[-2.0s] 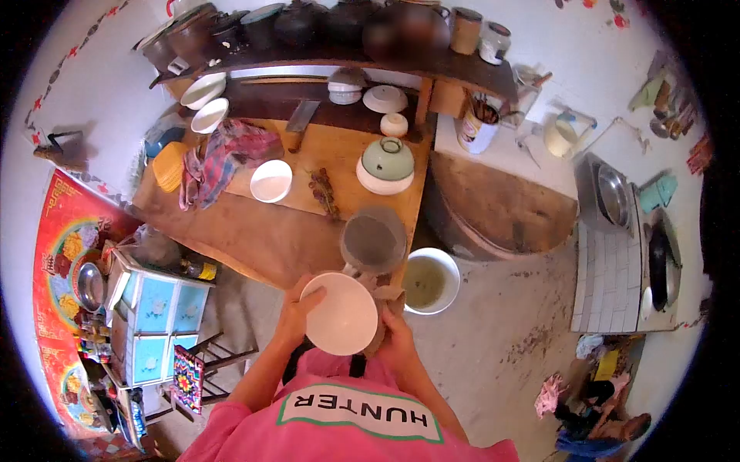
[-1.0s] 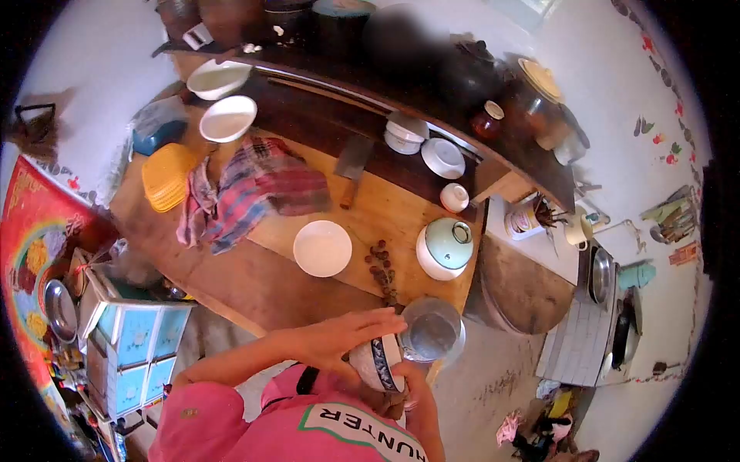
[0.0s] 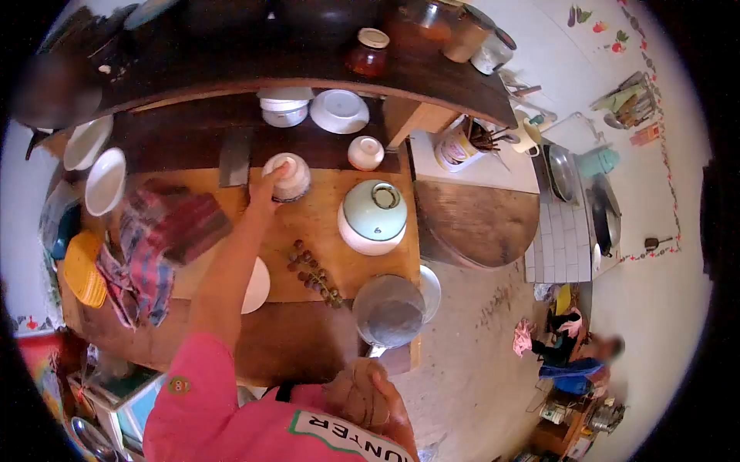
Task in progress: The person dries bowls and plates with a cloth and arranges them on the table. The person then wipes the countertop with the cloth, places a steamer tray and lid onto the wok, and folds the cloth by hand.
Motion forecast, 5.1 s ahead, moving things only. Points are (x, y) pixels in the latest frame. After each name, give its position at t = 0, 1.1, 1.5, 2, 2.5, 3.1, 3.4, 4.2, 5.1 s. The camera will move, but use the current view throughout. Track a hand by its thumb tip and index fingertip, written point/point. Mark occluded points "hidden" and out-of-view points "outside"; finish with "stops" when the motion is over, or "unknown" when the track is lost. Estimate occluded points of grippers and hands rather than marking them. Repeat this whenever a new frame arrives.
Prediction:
small white bowl with blue patterned rim: (287, 177) (302, 152) (295, 154) (308, 156) (308, 156) (308, 156) hidden hidden hidden
brown dish cloth: (358, 395) (360, 383) (387, 387) (499, 376) (560, 361) (577, 352) (580, 341) (616, 319) (628, 316)
left hand: (284, 167)/(272, 175) (305, 140)/(277, 153) (289, 148)/(278, 153) (419, 262)/(422, 250) (563, 366)/(558, 362) (586, 345)/(585, 345) (586, 351)/(585, 349) (605, 308)/(602, 310) (586, 254)/(582, 252)
right hand: (387, 372)/(362, 367) (374, 368)/(360, 370) (406, 376)/(386, 370) (507, 389)/(502, 378) (552, 363)/(550, 356) (569, 356)/(566, 352) (574, 346)/(568, 341) (619, 323)/(616, 320) (629, 309)/(627, 319)

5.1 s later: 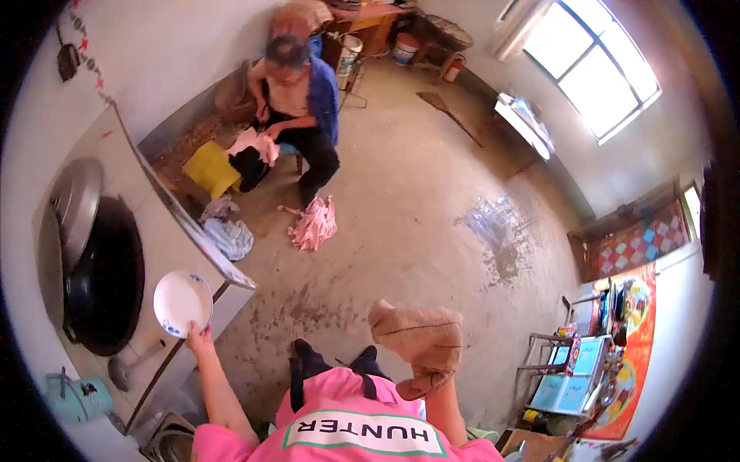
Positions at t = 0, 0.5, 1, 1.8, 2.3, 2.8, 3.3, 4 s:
brown dish cloth: (419, 341) (511, 347) (498, 311) (467, 321) (476, 326) (465, 313) (485, 320) (489, 327)
white plate with blue flowers: (183, 304) (300, 287) (486, 336) (470, 310) (471, 349) (477, 292) (486, 345) (475, 339)
left hand: (189, 319)/(189, 319) (272, 296)/(267, 297) (485, 304)/(486, 296) (457, 295)/(454, 294) (461, 319)/(475, 305) (449, 285)/(442, 273) (476, 316)/(485, 300) (472, 313)/(471, 299)
right hand: (411, 373)/(418, 328) (494, 368)/(507, 340) (500, 308)/(510, 289) (474, 315)/(472, 307) (483, 325)/(479, 315) (482, 309)/(478, 299) (490, 317)/(486, 304) (491, 322)/(485, 320)

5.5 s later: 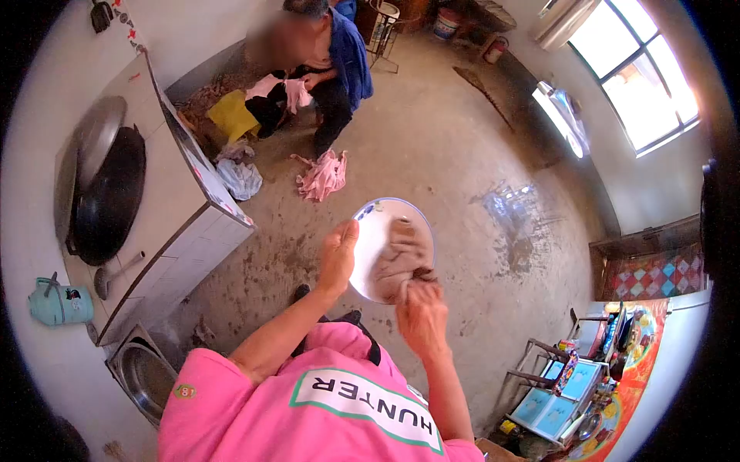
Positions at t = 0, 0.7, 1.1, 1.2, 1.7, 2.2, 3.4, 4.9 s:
brown dish cloth: (400, 261) (417, 237) (407, 260) (416, 239) (420, 223) (418, 232) (440, 293) (439, 274)
white plate with blue flowers: (390, 249) (406, 270) (397, 259) (409, 270) (411, 269) (397, 271) (425, 249) (385, 304)
left hand: (354, 222)/(364, 228) (373, 238)/(379, 250) (366, 229)/(372, 244) (379, 238)/(383, 250) (373, 234)/(378, 246) (374, 240)/(377, 256) (406, 265)/(412, 256) (401, 206)/(439, 235)
right hand: (401, 302)/(407, 286) (391, 275)/(398, 262) (396, 296)/(404, 283) (391, 275)/(398, 265) (391, 262)/(402, 254) (409, 262)/(416, 252) (400, 312)/(423, 285) (430, 303)/(427, 272)

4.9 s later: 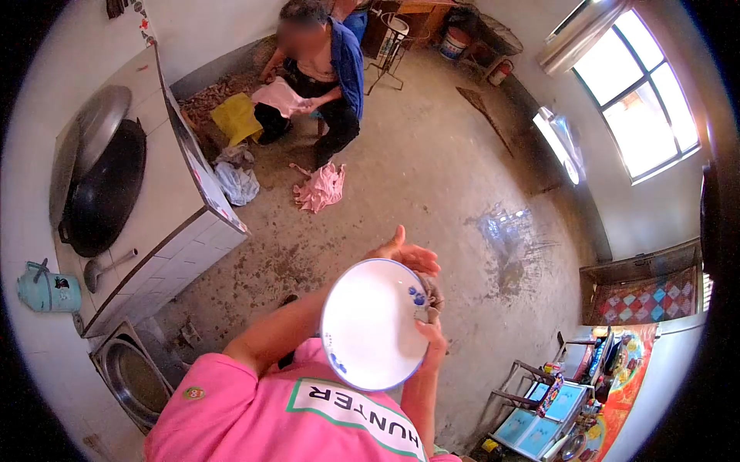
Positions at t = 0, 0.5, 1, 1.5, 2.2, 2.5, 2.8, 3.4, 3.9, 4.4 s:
brown dish cloth: (431, 298) (423, 294) (413, 297) (410, 302) (448, 302) (462, 310) (456, 315) (439, 329) (426, 365) (415, 394)
white plate with blue flowers: (377, 323) (360, 302) (347, 317) (344, 326) (381, 293) (396, 296) (394, 302) (410, 337) (468, 383) (480, 436)
left hand: (398, 229)/(433, 259) (388, 247)/(429, 279) (374, 173)/(424, 198) (403, 229)/(439, 276) (375, 282)/(393, 298) (337, 276)/(345, 288) (347, 280)/(341, 288) (384, 295)/(385, 297) (467, 357)/(462, 361) (497, 414)/(491, 412)
right hand: (421, 325)/(420, 295) (403, 313)/(406, 284) (396, 317)/(395, 292) (392, 321)/(386, 292) (421, 316)/(428, 291) (434, 321)/(450, 299) (430, 328)/(448, 306) (469, 351)/(456, 331) (474, 399)/(471, 379) (457, 461)/(461, 447)

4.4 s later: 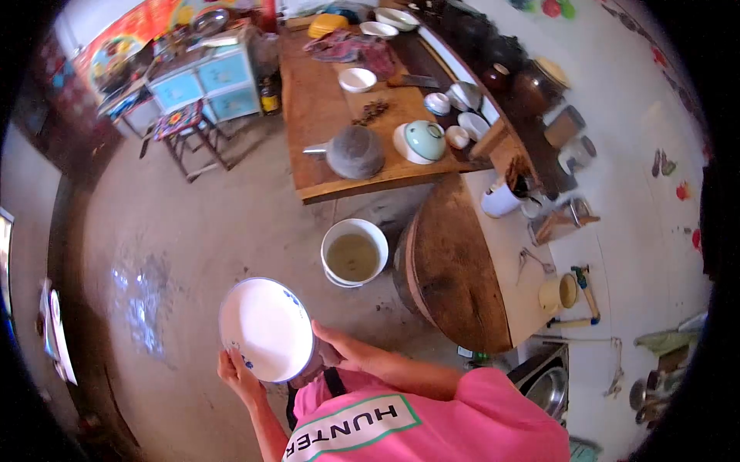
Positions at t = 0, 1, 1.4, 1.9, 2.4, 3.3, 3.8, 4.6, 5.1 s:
brown dish cloth: (310, 367) (273, 247) (281, 173) (295, 141) (320, 127) stops
white plate with blue flowers: (266, 329) (273, 156) (300, 81) (317, 53) (356, 46) (462, 98) (471, 118) (469, 131) (474, 119)
left hand: (232, 349)/(240, 355) (237, 141)/(242, 128) (272, 79)/(284, 70) (301, 45)/(301, 41) (341, 43)/(349, 46) (386, 54)/(386, 58) (381, 52)/(382, 55) (383, 57)/(383, 59) (406, 76)/(407, 78)
right hand: (317, 324)/(299, 339) (287, 187)/(286, 189) (312, 101)/(306, 108) (338, 80)/(324, 85) (357, 57)/(362, 65) (471, 109)/(473, 120) (488, 128)/(493, 137) (488, 139)/(492, 147) (463, 117)/(471, 123)

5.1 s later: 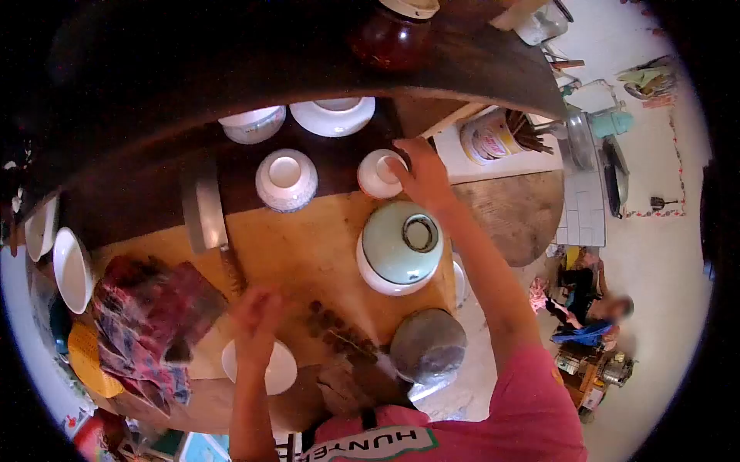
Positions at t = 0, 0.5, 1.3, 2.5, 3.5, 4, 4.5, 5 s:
pale green enamel bowl: (402, 241) (396, 242) (493, 230) (487, 221) stops
round plain white plate: (387, 277) (387, 277) (387, 277) (396, 249) (390, 254) (392, 267) (376, 179) (343, 116)
left hand: (276, 298)/(276, 290) (364, 300)/(359, 291) (360, 289)/(350, 277) (378, 267)/(360, 265) (348, 260)/(345, 262) (308, 251)/(309, 250) (276, 237)/(268, 220) (276, 235)/(268, 219)
right hand: (392, 159)/(400, 143) (401, 252)/(407, 220) (508, 233)/(521, 215) (437, 234)/(436, 242) (417, 242)/(423, 238) (392, 269)/(417, 237) (393, 186)/(413, 175) (368, 99)/(387, 93)

